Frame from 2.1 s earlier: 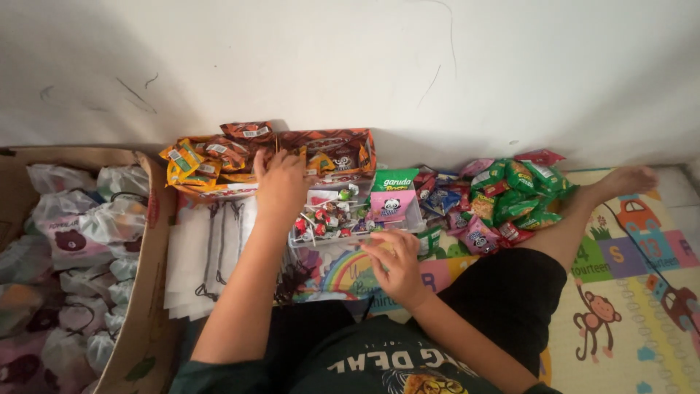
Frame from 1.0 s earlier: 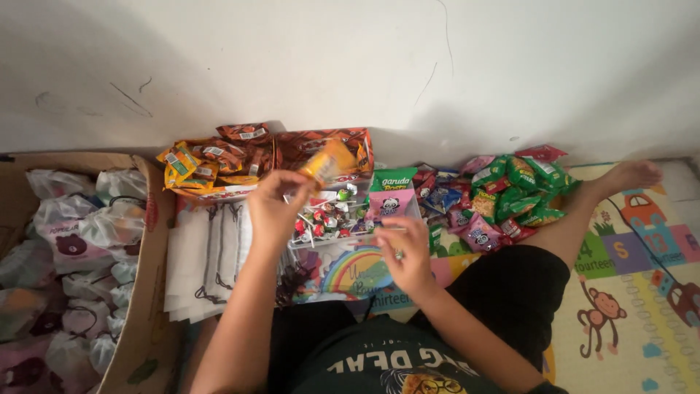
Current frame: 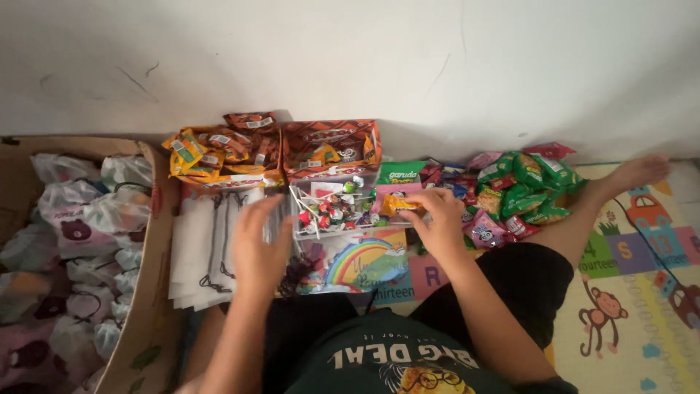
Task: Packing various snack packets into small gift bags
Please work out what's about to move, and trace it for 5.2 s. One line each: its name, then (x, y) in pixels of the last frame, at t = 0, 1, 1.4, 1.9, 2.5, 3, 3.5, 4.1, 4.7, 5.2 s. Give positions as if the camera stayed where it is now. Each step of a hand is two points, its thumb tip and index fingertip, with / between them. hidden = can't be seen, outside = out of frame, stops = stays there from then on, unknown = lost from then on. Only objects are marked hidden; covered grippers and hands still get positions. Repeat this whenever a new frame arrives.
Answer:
translucent drawstring gift bag with bear print: hidden hidden hidden (266, 222) (277, 228) (303, 217) (328, 206) (330, 208) (351, 203) (349, 207)
left hand: (291, 220)/(281, 198) (251, 237)/(228, 228) (249, 237)/(250, 225) (265, 234)/(260, 215) (269, 236)/(256, 213) (269, 233)/(253, 211) (276, 219)/(264, 199) (365, 213)/(357, 209) (330, 200)/(330, 198) (344, 207)/(345, 203)
right hand: (402, 213)/(408, 201) (357, 235)/(350, 230) (301, 246)/(290, 241) (277, 226)/(272, 207) (288, 228)/(281, 211) (342, 211)/(345, 192) (377, 200)/(393, 172) (367, 214)/(383, 183) (399, 208)/(402, 172) (400, 182)/(403, 163)

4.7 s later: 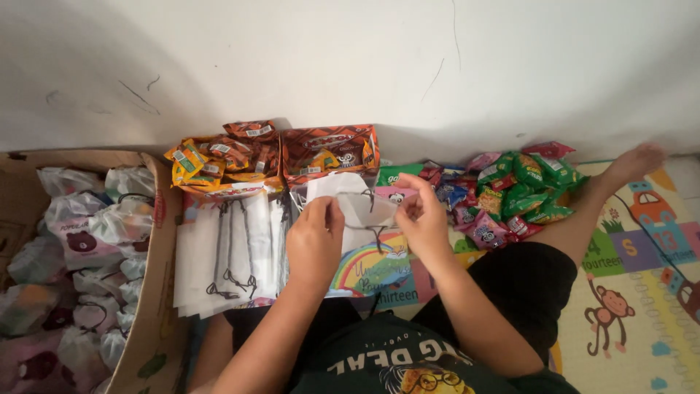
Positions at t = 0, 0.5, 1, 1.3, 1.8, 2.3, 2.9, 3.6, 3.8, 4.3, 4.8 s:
translucent drawstring gift bag with bear print: (352, 208) (351, 212) (348, 208) (338, 206) (338, 215) (370, 206) (369, 206) (375, 207) (383, 212) (391, 219) (387, 222)
green Garuda snack packet: (396, 175) (400, 179) (437, 179) (399, 212) (372, 205) (359, 196) (359, 197) (359, 194) (366, 195) (371, 206) (369, 208)
left hand: (332, 206)/(331, 204) (346, 213)/(347, 209) (358, 220)/(358, 208) (354, 222)/(358, 196) (373, 245)/(379, 207) (398, 258)/(422, 228) (398, 251)/(414, 222) (405, 267)/(431, 239) (392, 249)/(389, 241) (330, 210)/(333, 195) (366, 234)/(344, 208)
right hand: (400, 212)/(402, 176) (401, 186)/(403, 166) (460, 189)/(494, 172) (420, 213)/(413, 206) (388, 228)/(381, 212) (396, 230)/(394, 236) (402, 229)/(404, 243) (405, 229)/(405, 233) (418, 250)/(416, 250) (428, 258)/(425, 251) (398, 221)/(393, 206)

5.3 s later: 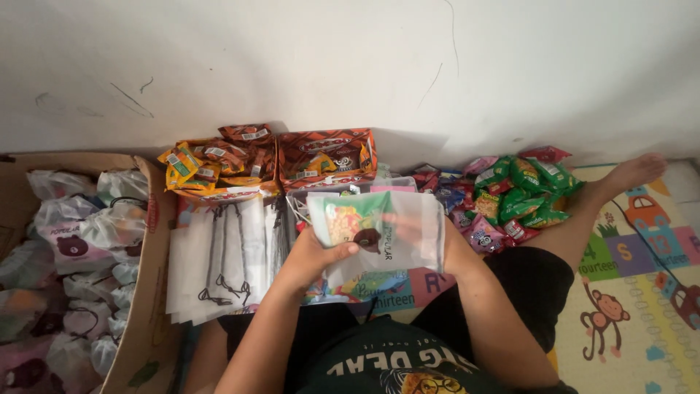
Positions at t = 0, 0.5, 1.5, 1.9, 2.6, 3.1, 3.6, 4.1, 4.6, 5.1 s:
small orange snack packet: hidden (400, 223) (400, 223) (400, 223) (400, 223) (400, 223) (400, 223) (400, 223) (399, 206) (462, 206)
translucent drawstring gift bag with bear print: (377, 230) (309, 195) (355, 212) (362, 216) (365, 227) (368, 228) (355, 219) (335, 206) (344, 254) (353, 219)
green Garuda snack packet: (357, 217) (276, 193) (328, 206) (333, 210) (343, 211) (344, 214) (331, 207) (298, 199) (334, 244) (319, 209)
pink panda snack packet: (404, 196) (404, 196) (404, 191) (376, 216) (354, 240) (355, 243) (337, 234) (325, 235) (325, 277) (330, 244)
left hand: (368, 250)/(355, 232) (297, 209)/(293, 199) (337, 224)/(332, 213) (358, 237)/(345, 213) (358, 254)/(351, 214) (361, 257)/(354, 219) (351, 236)/(343, 213) (301, 223)/(306, 218) (297, 238)/(318, 217) (320, 226)/(326, 210)
right hand: (394, 219)/(380, 209) (401, 203)/(405, 190) (426, 200)/(425, 184) (397, 236)/(406, 219) (389, 247)/(388, 237) (376, 253)/(386, 230) (398, 237)/(393, 241) (411, 208)/(409, 189) (398, 213)/(397, 200) (464, 220)/(485, 196)

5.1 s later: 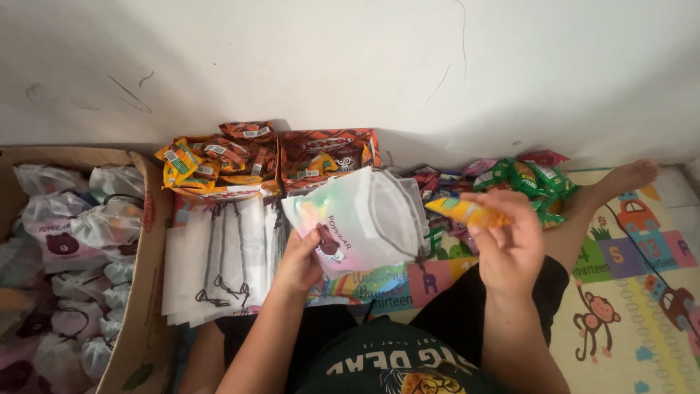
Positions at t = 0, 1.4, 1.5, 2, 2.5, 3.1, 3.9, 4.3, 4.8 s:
small orange snack packet: (466, 211) (365, 225) (365, 228) (355, 228) hidden hidden (411, 237) (403, 255) (399, 226)
translucent drawstring gift bag with bear print: (352, 220) (373, 242) (374, 245) (377, 245) (370, 228) (377, 192) (396, 238) (387, 252) (392, 232)
green Garuda snack packet: (317, 209) (348, 219) (351, 220) (356, 220) (347, 211) (345, 195) (359, 234) (349, 240) (359, 232)
pink panda snack packet: (331, 246) (353, 261) (354, 263) (357, 265) (353, 250) (364, 226) hidden hidden hidden
left hand: (319, 227)/(325, 210) (358, 266)/(354, 228) (358, 265)/(355, 227) (370, 265)/(366, 230) (368, 256)/(358, 222) (357, 213)/(359, 196) (377, 258)/(359, 219) (350, 229)/(360, 218) (369, 242)/(364, 216)
right hand: (465, 224)/(487, 200) (394, 256)/(397, 241) (396, 255)/(397, 241) (401, 246)/(397, 236) (413, 227)/(416, 192) (374, 236)/(395, 191) (391, 260)/(397, 221) (412, 238)/(395, 200) (396, 243)/(450, 192)

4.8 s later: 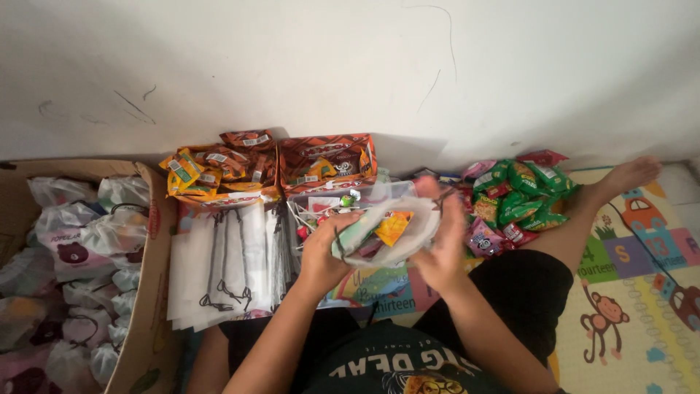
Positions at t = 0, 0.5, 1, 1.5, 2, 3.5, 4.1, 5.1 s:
small orange snack packet: (394, 227) hidden hidden hidden (364, 186) (377, 204) (380, 207) hidden
translucent drawstring gift bag with bear print: (386, 232) (386, 247) (377, 238) (357, 210) (353, 203) (363, 218) (362, 220) (370, 206)
green Garuda snack packet: (354, 233) (364, 249) (347, 240) (341, 226) (334, 210) (348, 224) (345, 232) (368, 212)
green lollipop: hidden hidden hidden hidden hidden (393, 200) (355, 231) hidden
left hand: (366, 243)/(359, 218) (353, 240)/(366, 229) (362, 251)/(355, 221) (361, 252)/(346, 220) (358, 228)/(336, 199) (358, 239)/(347, 220) (353, 241)/(347, 216) (362, 201)/(352, 197)
right hand: (391, 243)/(441, 191) (418, 232)/(435, 244) (402, 233)/(414, 224) (386, 251)/(400, 197) (378, 233)/(396, 183) (415, 200)/(407, 207) (380, 216)/(374, 217) (391, 192)/(389, 193)

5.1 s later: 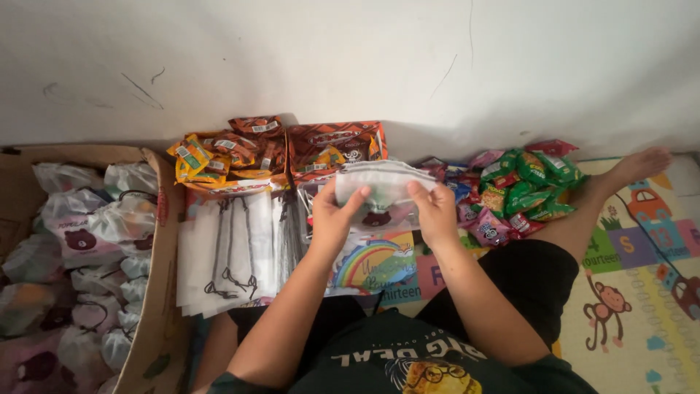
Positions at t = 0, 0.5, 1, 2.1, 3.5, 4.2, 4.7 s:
translucent drawstring gift bag with bear print: (383, 194) (394, 194) (394, 199) (389, 201) (398, 201) (386, 207) (391, 210)
green Garuda snack packet: (381, 200) (387, 201) (377, 206) (378, 206) (377, 207) (372, 212) (387, 219)
pink panda snack packet: hidden hidden hidden hidden (411, 222) (408, 200) (400, 199)
left hand: (375, 189)/(365, 185) (368, 162)/(374, 164) (339, 168)/(352, 172) (297, 183)/(310, 176) (395, 238)/(372, 188) (333, 202)/(361, 203) (367, 222)/(361, 200)
right hand: (404, 180)/(401, 181) (436, 170)/(423, 159) (478, 172)/(460, 155) (488, 173)/(473, 159) (403, 162)/(412, 159) (413, 210)/(410, 193) (419, 208)/(424, 199)

